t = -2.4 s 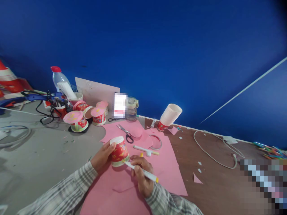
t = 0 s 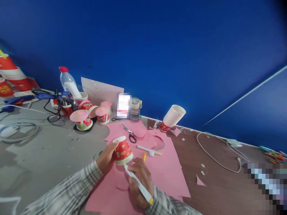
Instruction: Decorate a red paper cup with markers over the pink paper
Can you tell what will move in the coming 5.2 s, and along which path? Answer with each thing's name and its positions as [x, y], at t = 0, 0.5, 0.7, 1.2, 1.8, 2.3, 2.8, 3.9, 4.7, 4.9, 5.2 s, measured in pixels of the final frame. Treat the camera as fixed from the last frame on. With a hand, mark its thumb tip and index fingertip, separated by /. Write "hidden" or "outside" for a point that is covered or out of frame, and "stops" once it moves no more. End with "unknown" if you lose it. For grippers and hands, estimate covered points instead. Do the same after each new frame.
white marker with yellow end: [139, 184] [140, 179] [139, 182] [140, 181] [142, 178] [139, 181] [141, 181] [141, 179] [142, 174] stops
left hand: [117, 141]/[123, 139] [119, 142]/[123, 138] [119, 142]/[124, 138] [119, 142]/[124, 137] [120, 143]/[124, 139] [120, 143]/[124, 139] [121, 144]/[124, 139] stops
right hand: [132, 173]/[128, 172] [133, 171]/[130, 169] [133, 172]/[129, 171] [133, 172]/[129, 172] [136, 169]/[132, 169] [132, 173]/[128, 173] [135, 171]/[131, 173] [135, 171]/[132, 171] [136, 168]/[134, 165] stops

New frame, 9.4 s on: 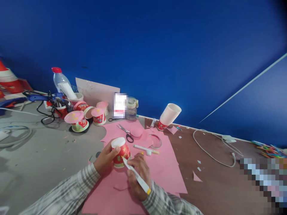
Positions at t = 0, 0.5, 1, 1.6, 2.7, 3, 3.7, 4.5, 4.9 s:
white marker with yellow end: [136, 176] [137, 176] [138, 175] [137, 174] [141, 174] [140, 173] [141, 164] [139, 173] [138, 172]
left hand: [120, 148]/[122, 140] [119, 146]/[122, 140] [118, 146]/[122, 140] [118, 146]/[122, 140] [118, 146]/[121, 140] [116, 145]/[120, 138] [114, 142]/[119, 134] [119, 148]/[121, 139] [120, 149]/[121, 139]
right hand: [130, 168]/[127, 166] [132, 167]/[128, 167] [132, 167]/[129, 166] [131, 167]/[129, 165] [135, 169]/[132, 162] [132, 167]/[129, 160] [133, 162]/[135, 151] [134, 168]/[129, 162] [133, 167]/[129, 161]

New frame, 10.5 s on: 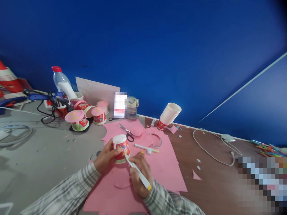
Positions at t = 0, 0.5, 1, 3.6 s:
left hand: [121, 150]/[122, 141] [122, 150]/[123, 140] [122, 150]/[123, 140] [113, 138]/[121, 142]
right hand: [133, 166]/[129, 161] [133, 167]/[129, 161] [133, 165]/[130, 159] [141, 169]/[131, 160]

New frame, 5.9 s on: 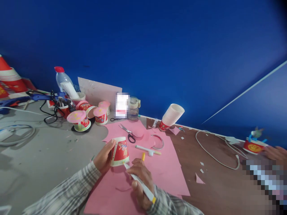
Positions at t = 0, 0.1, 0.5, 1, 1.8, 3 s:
white marker with yellow end: [140, 184] [140, 184] [141, 183] [142, 181] [143, 180] [144, 177]
right hand: [136, 183]/[127, 174] [136, 182]/[127, 174] [137, 181]/[127, 174] [138, 177]/[128, 173] [139, 175]/[129, 172] [141, 173]/[132, 169]

